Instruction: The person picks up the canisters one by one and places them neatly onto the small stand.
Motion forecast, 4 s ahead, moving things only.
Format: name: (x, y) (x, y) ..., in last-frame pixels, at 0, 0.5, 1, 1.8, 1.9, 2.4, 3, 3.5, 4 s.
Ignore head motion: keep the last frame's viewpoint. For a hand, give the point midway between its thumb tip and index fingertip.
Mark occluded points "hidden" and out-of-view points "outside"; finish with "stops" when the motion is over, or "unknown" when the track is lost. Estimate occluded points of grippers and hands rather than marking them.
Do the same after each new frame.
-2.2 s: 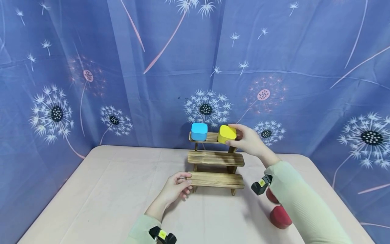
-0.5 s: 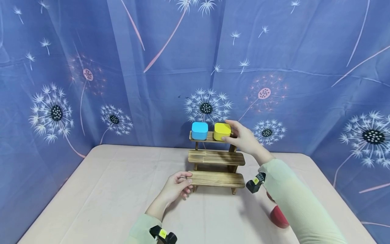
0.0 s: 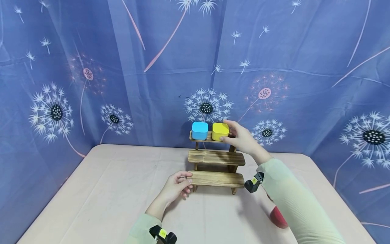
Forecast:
right hand: (224, 128) (224, 129) (229, 132) (243, 143) (243, 144) (247, 152) (253, 161) (260, 167) (265, 174)

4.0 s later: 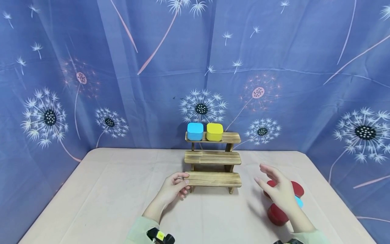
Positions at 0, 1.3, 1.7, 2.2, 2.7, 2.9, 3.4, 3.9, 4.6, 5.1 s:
light blue square canister: (297, 202) (297, 202) (297, 202) (297, 202) (297, 202) (297, 202) (297, 202) (290, 203) stops
right hand: (260, 172) (275, 181) (281, 185) (286, 190) (291, 197) (293, 199) (296, 201) (297, 205) stops

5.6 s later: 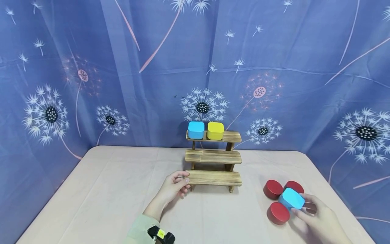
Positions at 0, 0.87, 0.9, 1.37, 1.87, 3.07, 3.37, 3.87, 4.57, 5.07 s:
light blue square canister: (291, 201) (292, 195) (292, 195) (286, 192) (280, 188) (269, 174) (268, 173) (269, 174) (266, 168) (266, 162)
right hand: (297, 202) (298, 196) (298, 196) (292, 192) (286, 188) (275, 176) (275, 174) (275, 171) (269, 163) (270, 157)

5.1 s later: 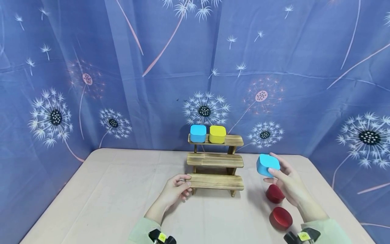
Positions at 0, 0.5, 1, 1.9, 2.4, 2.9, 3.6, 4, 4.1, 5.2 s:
light blue square canister: (268, 165) (266, 162) (264, 158) (261, 153) (260, 150) (258, 148) (254, 144) (252, 143) (251, 142) (244, 140)
right hand: (272, 161) (270, 157) (268, 154) (265, 147) (262, 144) (261, 142) (255, 138) (254, 136) (254, 136) (248, 135)

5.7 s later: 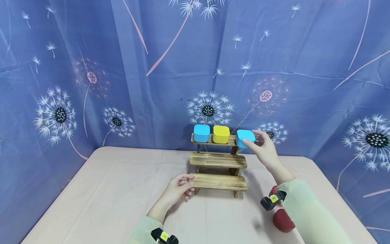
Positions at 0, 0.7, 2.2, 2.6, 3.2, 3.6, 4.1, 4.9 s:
right hand: (251, 134) (253, 137) (246, 135) (247, 138) (248, 143) (250, 147) (254, 153) (258, 161)

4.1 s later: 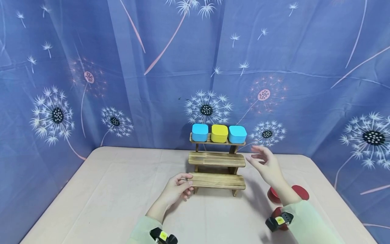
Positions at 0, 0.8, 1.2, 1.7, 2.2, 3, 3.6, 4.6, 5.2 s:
right hand: (252, 152) (256, 160) (258, 165) (261, 170) (263, 174) (267, 180) (274, 186) (277, 199) (278, 202)

